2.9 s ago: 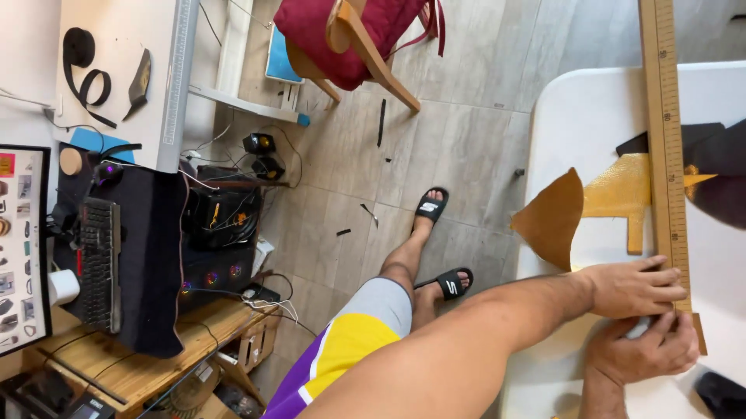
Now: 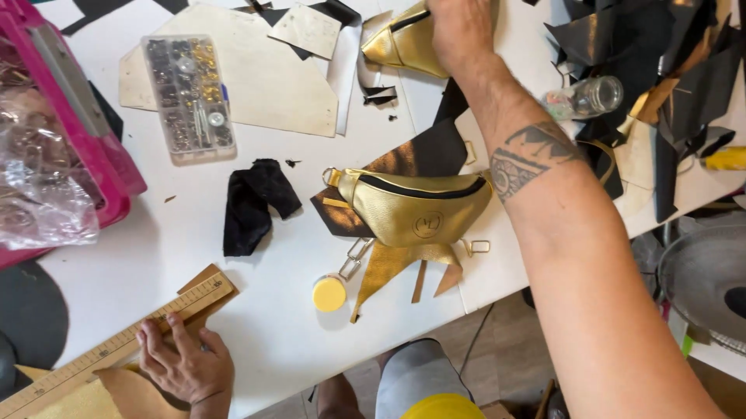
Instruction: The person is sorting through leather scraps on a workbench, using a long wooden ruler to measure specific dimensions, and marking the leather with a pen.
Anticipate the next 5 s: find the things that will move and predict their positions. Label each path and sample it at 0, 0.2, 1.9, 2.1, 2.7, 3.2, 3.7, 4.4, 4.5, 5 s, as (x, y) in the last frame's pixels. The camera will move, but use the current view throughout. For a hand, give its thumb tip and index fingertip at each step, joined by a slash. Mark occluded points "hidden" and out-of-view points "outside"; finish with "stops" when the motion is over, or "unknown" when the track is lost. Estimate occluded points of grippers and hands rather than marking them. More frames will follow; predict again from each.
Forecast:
long wooden ruler: (105, 353) (89, 370) (169, 338) (167, 338) (203, 313) (226, 301) (219, 311) outside outside outside
gold leather belt bag: hidden (371, 76) (307, 254) (307, 254) (307, 254) (299, 232) (349, 210) (414, 165) stops
tan and gold leather scrap: (117, 396) (96, 418) (242, 391) (239, 388) (289, 314) (308, 318) (319, 350) outside outside outside
left hand: (197, 330)/(172, 313) (202, 329)/(174, 314) (208, 328)/(186, 307) (207, 328)/(186, 307) (204, 327)/(185, 310) (210, 330)/(191, 316) (208, 326)/(192, 315) (218, 323)/(188, 307) (217, 325)/(189, 308) (223, 321)/(195, 303)

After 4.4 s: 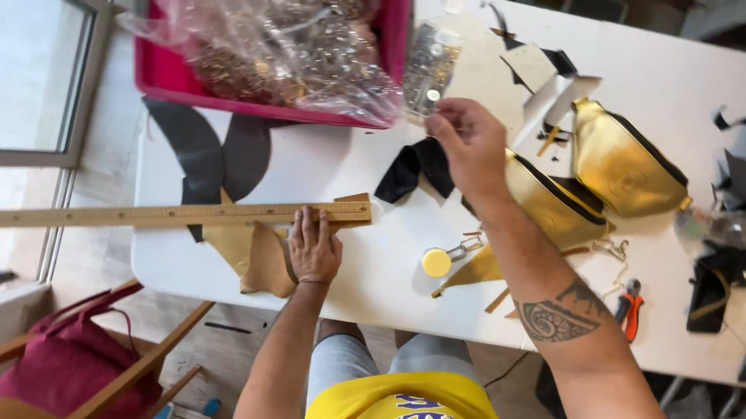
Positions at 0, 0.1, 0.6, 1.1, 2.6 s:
long wooden ruler: (175, 215) (156, 217) (121, 211) (152, 213) (155, 163)
tan and gold leather scrap: (266, 256) (230, 262) (177, 249) (207, 230) (264, 230)
left hand: (331, 236)/(324, 211) (331, 237)/(324, 212) (337, 237)/(329, 211) (343, 253)/(346, 224) (101, 3)/outside
right hand: (430, 123)/(436, 110) (422, 127)/(425, 122) (351, 243)/(347, 221) (387, 240)/(404, 238) (404, 84)/(400, 98)

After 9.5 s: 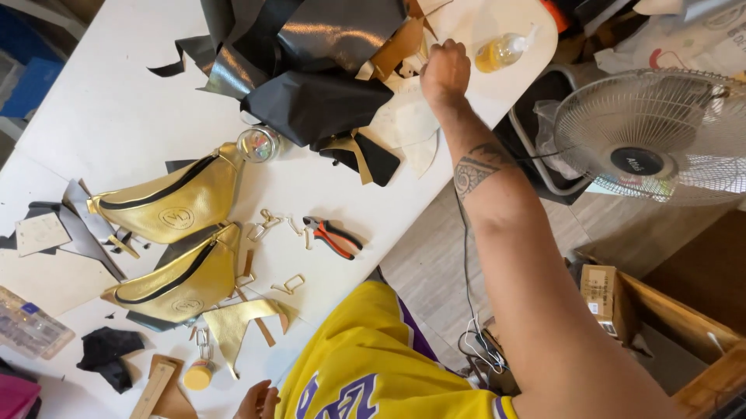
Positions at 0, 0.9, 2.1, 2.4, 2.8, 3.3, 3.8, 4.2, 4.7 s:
long wooden ruler: (152, 392) (152, 392) (152, 392) (152, 392) (152, 392) (152, 392) (152, 392) outside outside
black pen: hidden hidden (403, 105) (402, 104) (439, 114) (376, 156) (283, 397) (189, 394) (172, 367)
thin light stick: (431, 33) (308, 324) (386, 260) (380, 243) (443, 144) hidden hidden hidden hidden
left hand: (273, 388)/(271, 384) (307, 312)/(325, 291) (395, 255)/(405, 248) (398, 242)/(405, 240) (459, 153)/(440, 145) (358, 359)/(351, 351) outside (183, 401)/(145, 411) (205, 402)/(169, 401)
right hand: (430, 61)/(434, 58) (397, 153)/(404, 122) (425, 113)/(415, 102) (422, 111)/(417, 103) (438, 123)/(443, 131) (374, 163)/(373, 158) (287, 395)/(286, 399) (202, 394)/(167, 390) (174, 367)/(153, 355)

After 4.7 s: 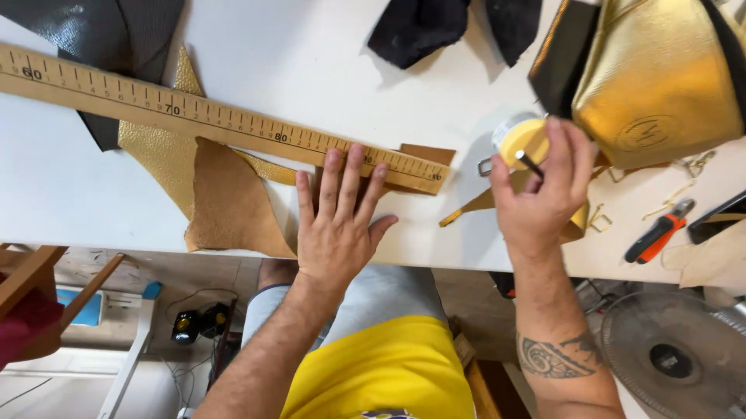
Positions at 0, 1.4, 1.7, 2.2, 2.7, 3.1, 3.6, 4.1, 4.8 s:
long wooden ruler: (216, 120) (256, 180) (258, 178) (234, 174) (264, 183) (268, 186) (279, 185) (281, 186) (289, 182)
tan and gold leather scrap: (233, 198) (233, 198) (233, 198) (170, 231) (160, 239) (170, 243) (188, 240) (195, 245) (219, 251)
black pen: (530, 164) (390, 233) (391, 233) (386, 235) (383, 250) (384, 253) (408, 254) (405, 254) (481, 262)
left hand: (401, 215)/(386, 162) (210, 153)/(219, 162) (204, 154)/(217, 158) (355, 254)/(324, 212) (315, 242)/(303, 217) (338, 241)/(282, 217) (359, 235)/(288, 202) (360, 224)/(295, 208) (371, 220)/(312, 201)
right hand: (493, 152)/(547, 120) (383, 236)/(394, 202) (383, 230)/(396, 201) (378, 226)/(389, 203) (375, 239)/(386, 217) (373, 244)/(385, 220) (396, 240)/(407, 222) (396, 240)/(404, 221) (474, 261)/(458, 232)

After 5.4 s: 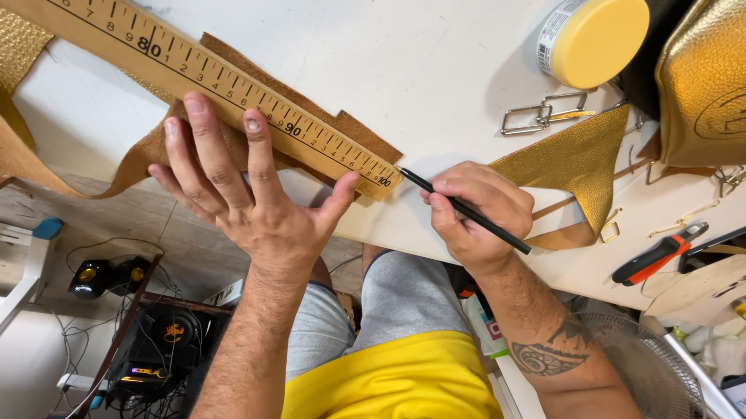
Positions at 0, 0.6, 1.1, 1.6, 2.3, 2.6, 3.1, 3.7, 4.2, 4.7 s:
long wooden ruler: (210, 81) (209, 82) (208, 81) (210, 78) (180, 71) (174, 68) (173, 70) (209, 89) (267, 135) (262, 138)
black pen: (464, 209) (469, 201) (465, 202) (468, 192) (384, 146) (323, 111) (278, 83) (407, 281) (389, 264) (377, 264)
left hand: (360, 175)/(250, 115) (360, 175)/(251, 117) (359, 175)/(254, 115) (361, 174)/(256, 116) (354, 175)/(256, 116) (357, 175)/(258, 116) (354, 174)/(257, 117) (303, 168)/(255, 108) (257, 155)/(253, 120) (241, 133)/(250, 129)
right hand: (435, 187)/(438, 185) (434, 181)/(437, 179) (425, 183)/(437, 184) (447, 180)/(445, 178) (350, 136)/(352, 132) (285, 96)/(290, 96) (239, 71)/(246, 67) (398, 280)/(405, 267) (379, 260)/(382, 250) (369, 256)/(369, 249)

